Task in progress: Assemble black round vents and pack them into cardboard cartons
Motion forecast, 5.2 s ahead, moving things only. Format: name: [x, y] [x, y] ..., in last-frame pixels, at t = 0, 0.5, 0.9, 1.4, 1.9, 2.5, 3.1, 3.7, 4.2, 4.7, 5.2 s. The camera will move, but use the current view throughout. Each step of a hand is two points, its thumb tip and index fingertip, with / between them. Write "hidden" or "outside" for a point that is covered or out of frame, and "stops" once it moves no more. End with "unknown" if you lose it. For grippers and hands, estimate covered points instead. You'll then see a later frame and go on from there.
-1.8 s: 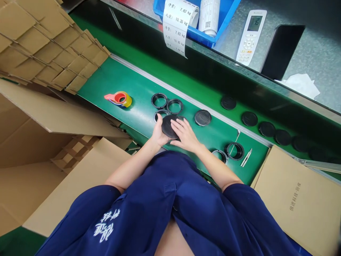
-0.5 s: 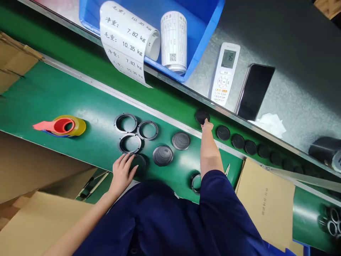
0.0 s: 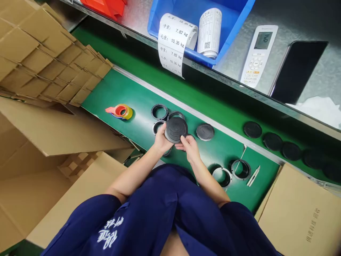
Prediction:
black round louvered vent: [176, 129] [172, 148] [172, 148] [165, 137] [180, 118] [183, 121] stops
black round louvered vent: [253, 129] [253, 129] [253, 129] [253, 129] [253, 129] [217, 135] [165, 142] [165, 153] [161, 162] [161, 148] [163, 144]
left hand: [166, 122]/[176, 123] [160, 138]/[174, 139] [157, 138]/[175, 139] [156, 133]/[168, 134] [141, 137]/[150, 137] [156, 134]/[160, 132] [154, 134]/[168, 131] [149, 143]/[168, 143] [154, 150]/[166, 152] [140, 156]/[144, 158] [149, 138]/[150, 140]
right hand: [182, 136]/[184, 138] [179, 146]/[173, 141] [188, 141]/[174, 139] [162, 148]/[164, 125] [167, 119]/[172, 106] unknown

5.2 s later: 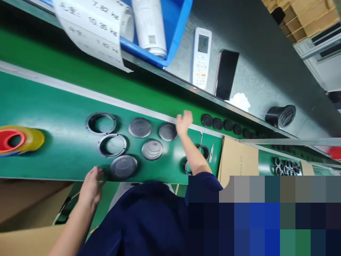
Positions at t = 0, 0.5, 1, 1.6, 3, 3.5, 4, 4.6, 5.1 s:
black round louvered vent: [207, 120] [194, 114] [125, 163] [128, 177] [104, 178] [107, 180] [119, 178] [110, 147] [110, 144]
black flanged vent ring: [101, 124] [101, 124] [101, 124] [101, 124] [101, 124] [101, 124] [101, 124] [87, 120] [77, 121]
left hand: [97, 168]/[100, 170] [102, 156]/[96, 157] [100, 166]/[121, 152] [86, 188]/[121, 164] [65, 180]/[99, 164] [56, 181]/[103, 158] [95, 168]/[123, 162] [78, 125]/[82, 124] unknown
right hand: [179, 123]/[181, 119] [195, 114]/[194, 116] [142, 164]/[139, 160] [134, 173]/[124, 176] [108, 184]/[99, 172] [114, 178]/[98, 180] [119, 199]/[109, 171] [108, 165]/[103, 140] [124, 124]/[126, 115]

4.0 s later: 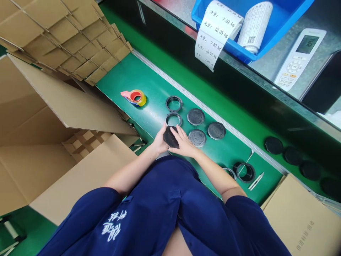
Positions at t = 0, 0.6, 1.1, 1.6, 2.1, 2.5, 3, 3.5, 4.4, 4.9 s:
black round louvered vent: [171, 137] [171, 117] [172, 116] [172, 116] [172, 116] [172, 116] [172, 116] [172, 116] [175, 116] [61, 172]
black round louvered vent: [273, 145] [273, 145] [273, 145] [264, 134] [180, 117] [173, 123] [165, 117] [164, 98] [174, 99] [120, 148]
black flanged vent ring: [174, 104] [168, 96] [163, 94] [163, 94] [163, 94] [163, 94] [163, 94] hidden hidden hidden
left hand: [165, 121]/[178, 128] [163, 97]/[164, 98] unknown
right hand: [168, 149]/[170, 128] [166, 129]/[171, 111] [189, 104]/[192, 100] [277, 124]/[272, 125] [197, 125]/[193, 129] [184, 120]/[176, 119] [164, 126]/[164, 114] [157, 103]/[160, 86] [164, 103]/[166, 87] [108, 161]/[96, 140]

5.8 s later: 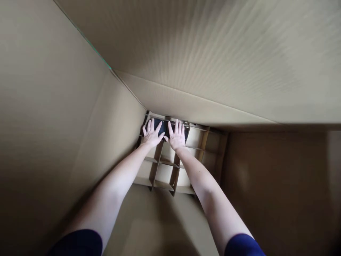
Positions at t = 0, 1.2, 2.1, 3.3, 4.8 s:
black round louvered vent: outside outside outside [262, 205] hidden
black round louvered vent: outside outside outside [209, 175] hidden
left hand: [164, 134]/[161, 123] [165, 133]/[164, 124] outside [214, 193]/[215, 164] outside
right hand: [164, 138]/[171, 122] [174, 138]/[178, 128] outside [245, 219]/[276, 192] outside

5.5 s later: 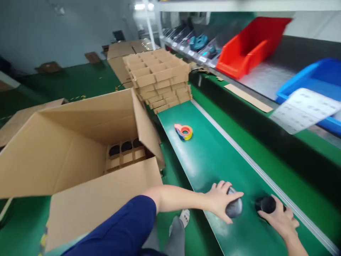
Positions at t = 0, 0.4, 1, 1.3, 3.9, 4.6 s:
black round louvered vent: [232, 204] [118, 157] [115, 160] [118, 162] hidden hidden
black round louvered vent: [266, 206] [140, 181] [124, 157] [126, 159] hidden hidden
left hand: [232, 226]/[242, 193] [124, 164]/[115, 148] [120, 164]/[116, 156] [121, 164]/[119, 159] outside outside
right hand: [258, 205]/[270, 195] [143, 192]/[144, 164] [125, 165]/[123, 154] [125, 164]/[126, 157] outside unknown

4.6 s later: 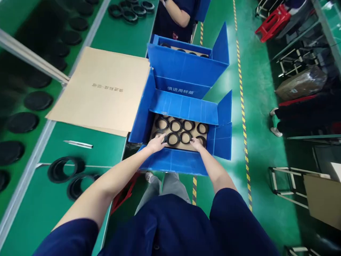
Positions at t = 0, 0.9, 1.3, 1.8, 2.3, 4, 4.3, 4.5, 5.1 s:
bunch of black vent rings: [167, 132] [166, 132] [173, 134] [173, 138] [94, 191] outside stops
bunch of black vent rings: [193, 132] [192, 133] [195, 135] [200, 137] [198, 139] [42, 226] [49, 227] stops
black flanged vent ring: hidden hidden hidden hidden hidden hidden [194, 146] [184, 134] [73, 224]
left hand: [166, 143]/[164, 134] [168, 136]/[168, 131] [173, 138]/[172, 131] [171, 145]/[168, 135] [87, 207]/[79, 192] [70, 232]/[57, 234] [92, 221]/[80, 217] [91, 228]/[79, 224] [86, 255]/[85, 245]

